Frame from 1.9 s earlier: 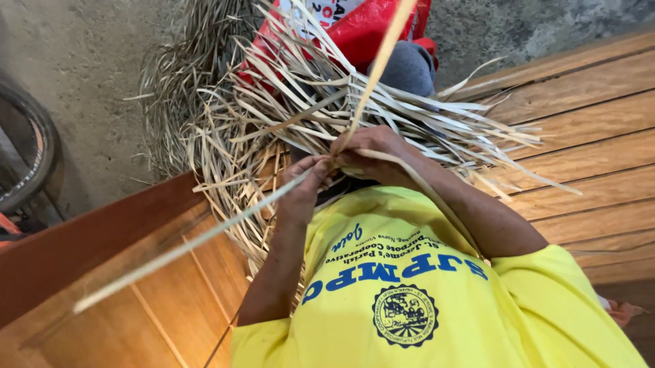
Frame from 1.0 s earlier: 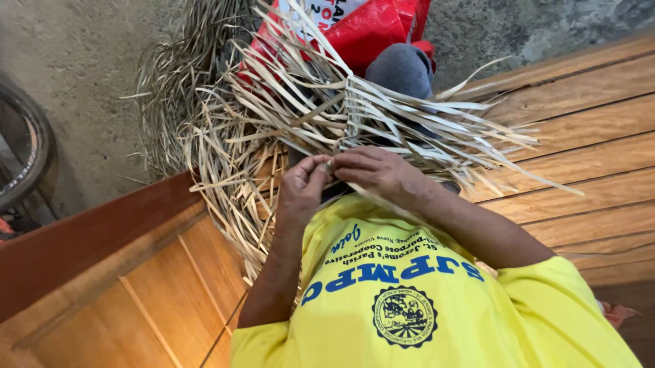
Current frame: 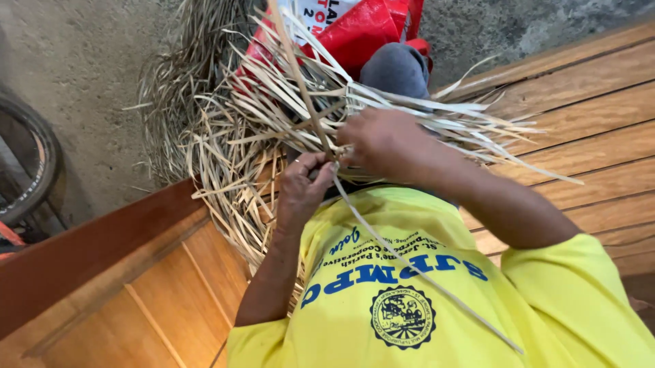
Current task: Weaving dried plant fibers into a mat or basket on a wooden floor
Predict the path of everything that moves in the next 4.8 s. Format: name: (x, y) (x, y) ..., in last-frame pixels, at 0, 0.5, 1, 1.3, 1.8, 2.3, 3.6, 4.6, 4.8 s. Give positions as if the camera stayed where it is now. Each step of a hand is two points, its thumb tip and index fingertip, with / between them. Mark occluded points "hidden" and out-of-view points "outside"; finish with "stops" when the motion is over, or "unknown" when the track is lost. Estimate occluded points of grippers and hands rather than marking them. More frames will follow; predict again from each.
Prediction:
left hand: (334, 168)/(332, 162) (336, 167)/(335, 164) (332, 165)/(334, 162) (335, 166)/(335, 162) (334, 163)/(322, 159) (340, 165)/(333, 156) (324, 169)/(328, 167) (317, 168)/(321, 167) (317, 164)/(321, 157)
right hand: (342, 149)/(345, 130) (340, 159)/(343, 142) (350, 191)/(353, 187) (352, 196)/(354, 191) (336, 164)/(332, 157) (289, 193)/(267, 185) (342, 168)/(324, 156) (327, 166)/(326, 161) (322, 166)/(323, 169)

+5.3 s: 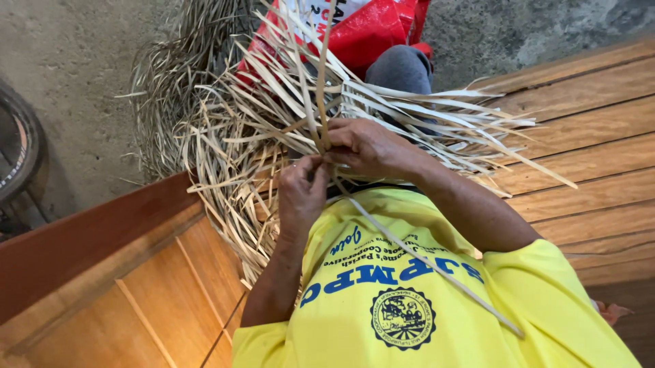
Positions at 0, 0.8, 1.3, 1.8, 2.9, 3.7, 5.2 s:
left hand: (326, 170)/(325, 166) (330, 163)/(331, 162) (322, 160)/(326, 158) (328, 153)/(324, 151) (336, 158)/(323, 148) (316, 151)/(314, 144) (318, 164)/(313, 161)
right hand: (326, 159)/(330, 160) (328, 154)/(319, 146) (342, 161)/(350, 157) (342, 174)/(348, 172) (325, 165)/(333, 153) (330, 173)/(329, 162) (345, 173)/(343, 166)

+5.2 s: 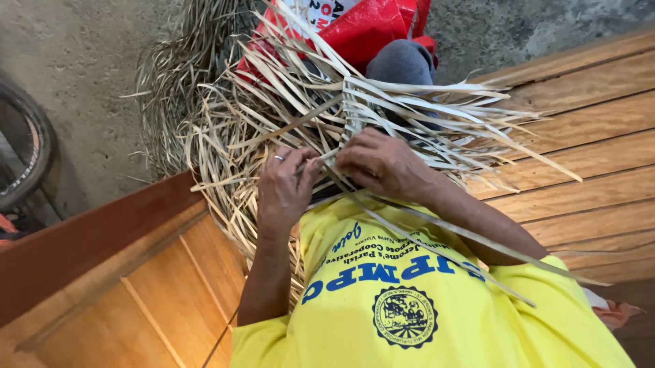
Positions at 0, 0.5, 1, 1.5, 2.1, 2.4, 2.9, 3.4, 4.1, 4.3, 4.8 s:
partly woven mat of dried leaf strips: (350, 118) (351, 119) (350, 119) (351, 118) (353, 117) (349, 134) (345, 120) (343, 113) stops
left hand: (317, 162)/(312, 158) (316, 180)/(318, 164) (328, 171)/(327, 165) (323, 157)/(326, 172) (323, 175)/(322, 173) (325, 178)/(323, 174) (317, 175)/(316, 173) (322, 173)/(320, 170) (318, 166)/(315, 163) (324, 175)/(317, 167) (321, 169)/(324, 161)
right hand: (344, 171)/(341, 164) (335, 171)/(331, 166) (339, 173)/(339, 167) (334, 169)/(334, 165) (319, 168)/(311, 161) (321, 119)/(309, 103) (337, 165)/(318, 153) (335, 171)/(329, 154) (330, 162)/(324, 158) (331, 163)/(324, 157) (331, 160)/(324, 164)

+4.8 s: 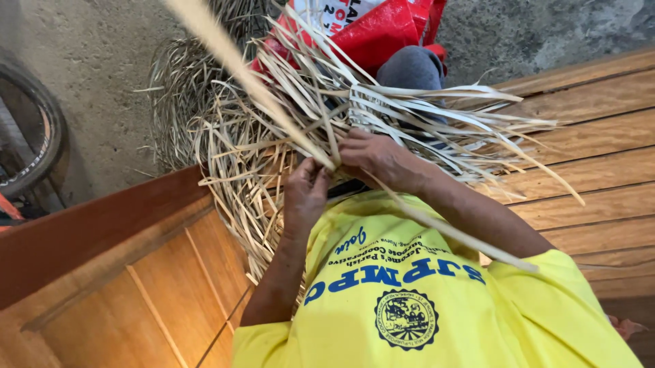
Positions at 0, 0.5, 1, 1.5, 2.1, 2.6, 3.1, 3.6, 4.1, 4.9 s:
left hand: (330, 171)/(333, 164) (336, 171)/(330, 165) (332, 165)/(333, 163) (326, 159)/(328, 165) (329, 157)/(332, 161) (333, 159)/(327, 166) (334, 155)/(332, 166) (334, 159)/(331, 161) (343, 149)/(338, 157) (341, 153)/(326, 147)
right hand: (341, 163)/(334, 166) (336, 160)/(334, 158) (330, 149)/(332, 146) (334, 148)/(333, 151) (343, 163)/(330, 163) (330, 148)/(329, 146) (350, 163)/(357, 164) (333, 168)/(337, 162) (438, 169)/(442, 176) (343, 156)/(341, 150)

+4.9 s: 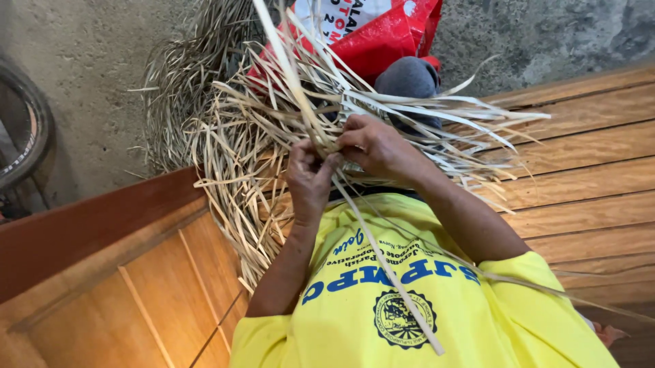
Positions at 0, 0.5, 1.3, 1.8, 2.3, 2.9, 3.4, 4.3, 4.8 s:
left hand: (341, 153)/(326, 147) (344, 160)/(313, 143) (322, 182)/(307, 176) (327, 163)/(316, 165) (324, 165)/(324, 164) (326, 164)/(325, 163) (319, 172)/(323, 171) (327, 162)/(331, 163) (327, 170)/(326, 168)
right hand: (342, 157)/(340, 151) (314, 184)/(302, 179) (318, 163)/(313, 154) (352, 165)/(353, 153) (348, 159)/(330, 144) (345, 167)/(337, 147) (324, 160)/(326, 157) (331, 162)/(331, 162) (328, 154)/(333, 149)

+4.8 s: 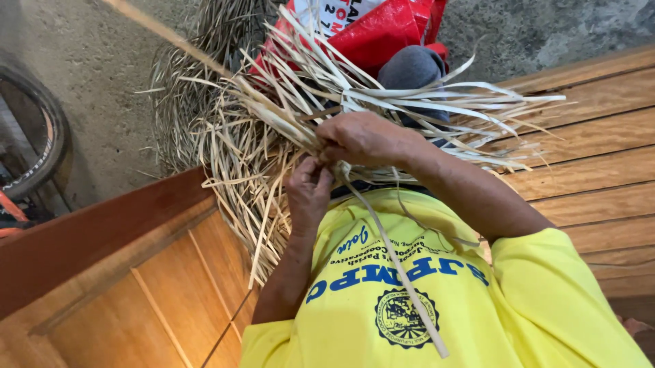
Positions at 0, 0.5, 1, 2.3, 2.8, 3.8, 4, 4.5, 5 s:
partly woven mat of dried leaf strips: (348, 114) (347, 118) (350, 117) (350, 115) (349, 111) (351, 124) (357, 128) (357, 125) (355, 130)
left hand: (328, 169)/(327, 167) (319, 158)/(326, 161) (320, 172)/(321, 169) (320, 157)/(329, 161) (332, 168)/(330, 155) (317, 137)/(323, 128) (325, 146)/(334, 143) (346, 140)/(342, 137) (226, 131)/(239, 137)
right hand: (327, 153)/(332, 148) (333, 169)/(335, 169) (332, 162)/(332, 162) (337, 155)/(337, 156) (332, 143)/(333, 144) (375, 189)/(380, 204) (380, 181)/(386, 201) (360, 183)/(376, 178) (362, 189)/(376, 187)

